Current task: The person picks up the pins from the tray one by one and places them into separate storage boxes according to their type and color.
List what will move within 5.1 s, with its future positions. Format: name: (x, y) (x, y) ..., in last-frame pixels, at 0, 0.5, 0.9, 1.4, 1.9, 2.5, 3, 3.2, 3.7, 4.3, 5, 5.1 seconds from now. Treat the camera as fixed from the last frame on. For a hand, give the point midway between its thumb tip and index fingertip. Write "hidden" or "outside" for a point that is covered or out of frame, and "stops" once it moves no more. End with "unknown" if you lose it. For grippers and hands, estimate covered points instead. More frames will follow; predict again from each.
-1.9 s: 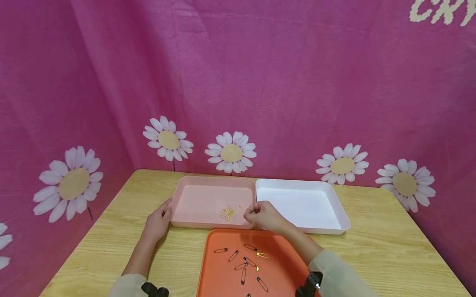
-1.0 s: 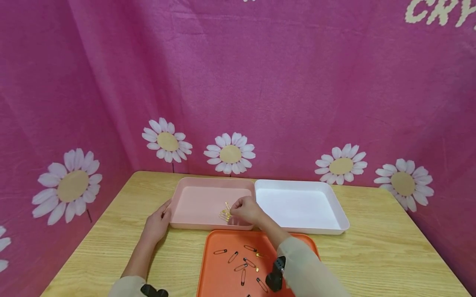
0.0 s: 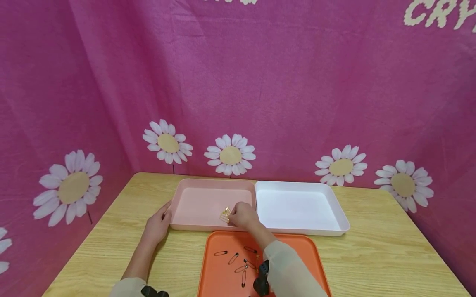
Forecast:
right hand: (235, 216) (236, 216) (236, 216) (234, 217) (234, 214) (233, 210) (239, 214) (244, 219) (259, 233) (270, 255) stops

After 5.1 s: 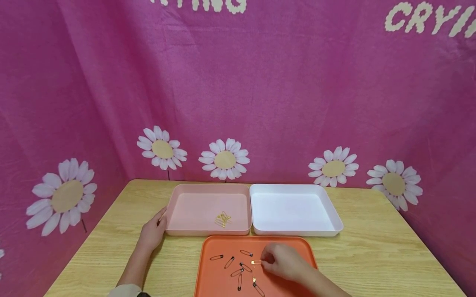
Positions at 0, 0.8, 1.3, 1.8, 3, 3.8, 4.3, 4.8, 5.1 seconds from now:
gold safety pin: (256, 262) (256, 262) (259, 246) (256, 230) (227, 212) (218, 211) (219, 218) stops
right hand: (264, 258) (264, 257) (267, 244) (263, 229) (237, 211) (226, 211) (226, 213) (226, 213) (230, 215)

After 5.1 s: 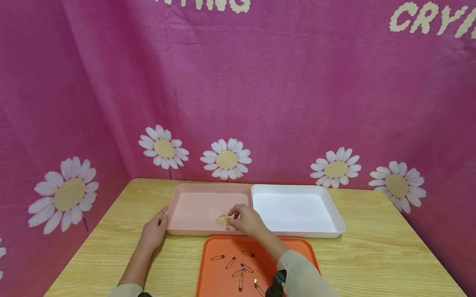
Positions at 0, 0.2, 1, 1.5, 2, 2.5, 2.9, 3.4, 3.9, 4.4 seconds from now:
gold safety pin: (256, 277) (256, 277) (256, 277) (256, 277) (256, 277) (251, 275) (252, 273) (253, 264) (252, 239) (247, 225)
right hand: (232, 215) (234, 215) (248, 227) (256, 257) (258, 265) (259, 266) (262, 268) (263, 257) (262, 236) (256, 224)

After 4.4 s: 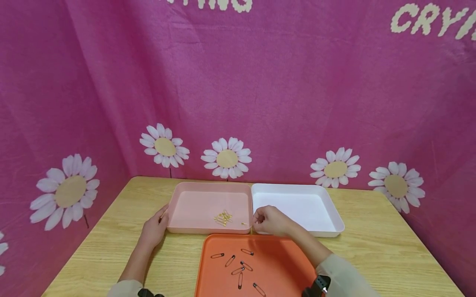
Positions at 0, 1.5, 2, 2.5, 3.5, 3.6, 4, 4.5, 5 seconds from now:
gold safety pin: (247, 224) (225, 216) (223, 215) (222, 214) hidden hidden hidden hidden hidden
right hand: (256, 223) (234, 214) (232, 213) (232, 213) (229, 211) (230, 211) (230, 208) (242, 201) (263, 197)

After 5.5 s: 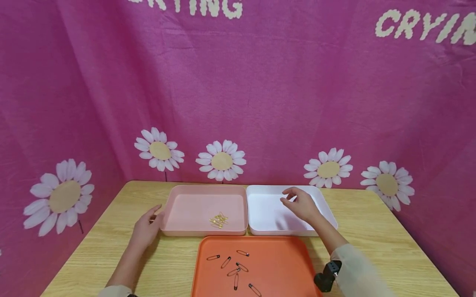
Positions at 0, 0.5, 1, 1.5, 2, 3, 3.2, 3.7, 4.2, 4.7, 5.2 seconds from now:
black safety pin: (213, 257) (213, 257) (213, 257) (213, 257) (213, 257) (214, 259) (214, 259) (215, 256) (222, 242) (229, 224) (238, 214)
left hand: (168, 206) (175, 201) (194, 207) (217, 236) (217, 256) (214, 254) (213, 254) (214, 251) (220, 238) (227, 222) (236, 213)
right hand: (284, 194) (314, 196) (326, 205) (324, 209) stops

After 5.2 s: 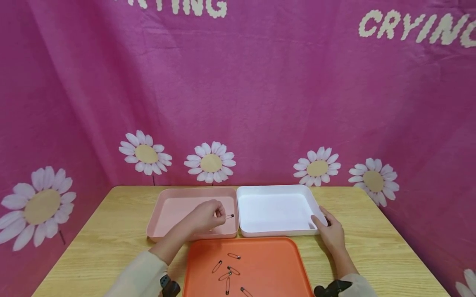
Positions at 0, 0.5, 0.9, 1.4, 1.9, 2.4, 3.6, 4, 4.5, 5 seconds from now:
black safety pin: (228, 216) (240, 211) (246, 207) (250, 202) (256, 202) (263, 204) (257, 216) stops
left hand: (226, 215) (237, 209) (243, 207) (248, 203) (254, 203) (261, 205) (260, 207) (260, 206) (255, 211) (245, 216)

